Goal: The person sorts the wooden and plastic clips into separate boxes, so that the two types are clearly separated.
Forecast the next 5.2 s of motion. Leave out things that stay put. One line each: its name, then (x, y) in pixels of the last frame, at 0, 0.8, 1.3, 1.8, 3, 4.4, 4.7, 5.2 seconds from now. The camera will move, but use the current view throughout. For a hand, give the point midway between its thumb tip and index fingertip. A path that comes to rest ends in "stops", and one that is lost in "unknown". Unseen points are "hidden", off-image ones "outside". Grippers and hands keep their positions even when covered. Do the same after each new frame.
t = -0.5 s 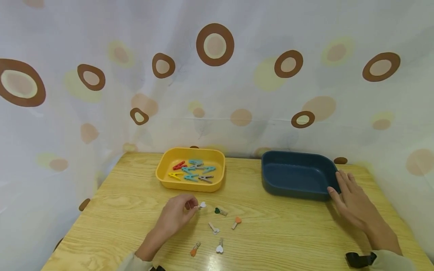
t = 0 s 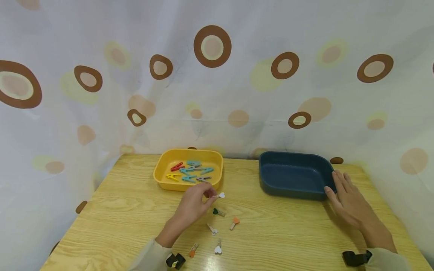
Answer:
wooden clip with white heart: (220, 196) (250, 183) (270, 171) (285, 168) (291, 179) stops
left hand: (222, 195) (251, 182) (269, 171) (283, 168) (289, 178) (286, 178) (276, 182) (257, 188)

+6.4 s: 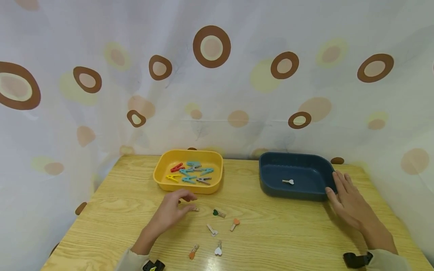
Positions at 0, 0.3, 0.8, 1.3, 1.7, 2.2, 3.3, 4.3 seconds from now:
wooden clip with yellow heart: (195, 209) (194, 209) (191, 213) (192, 204) (196, 201) (209, 196) (244, 187) (270, 177)
left hand: (203, 200) (197, 206) (199, 210) (199, 203) (203, 200) (215, 195) (250, 186) (272, 177)

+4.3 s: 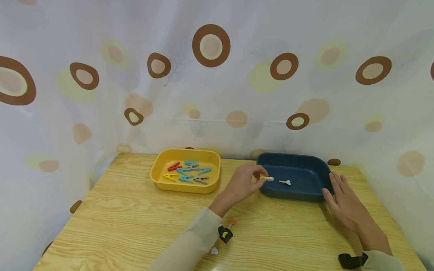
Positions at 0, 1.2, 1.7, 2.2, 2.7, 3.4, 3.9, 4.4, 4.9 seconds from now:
wooden clip with yellow heart: (267, 178) (288, 172) (286, 174) stops
left hand: (270, 177) (290, 171) (287, 171) (286, 175) (288, 171) (279, 171) (254, 185) (228, 203) (220, 210)

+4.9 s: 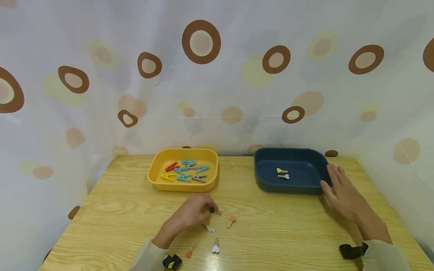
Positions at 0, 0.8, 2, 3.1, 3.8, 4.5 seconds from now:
wooden clip with green heart: (216, 212) (212, 209) (232, 194) (269, 169) (271, 166) (270, 174)
left hand: (219, 208) (216, 207) (237, 192) (271, 168) (274, 165) (275, 166)

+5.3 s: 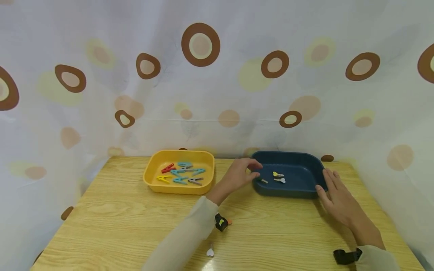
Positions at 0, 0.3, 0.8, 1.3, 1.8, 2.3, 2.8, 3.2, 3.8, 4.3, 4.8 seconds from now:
wooden clip with white heart: (204, 232) (204, 232) (204, 232) (204, 232) (204, 232) (203, 232) (204, 226) (205, 219) (203, 216) (208, 217) (225, 200)
left hand: (264, 169) (260, 175) (244, 185) (225, 202) (213, 217) (209, 228) (210, 221) (210, 215) (208, 207) (212, 210) (228, 196)

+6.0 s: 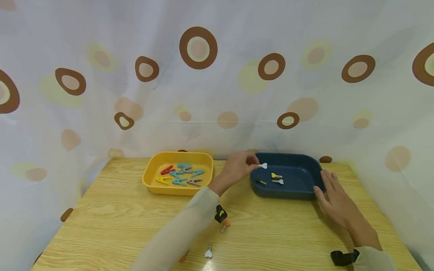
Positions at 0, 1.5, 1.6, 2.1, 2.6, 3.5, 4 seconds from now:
wooden clip with white heart: (262, 166) (267, 169) (267, 169) (264, 174) stops
left hand: (263, 165) (267, 167) (268, 167) (267, 163) (262, 170) (228, 193) (211, 212)

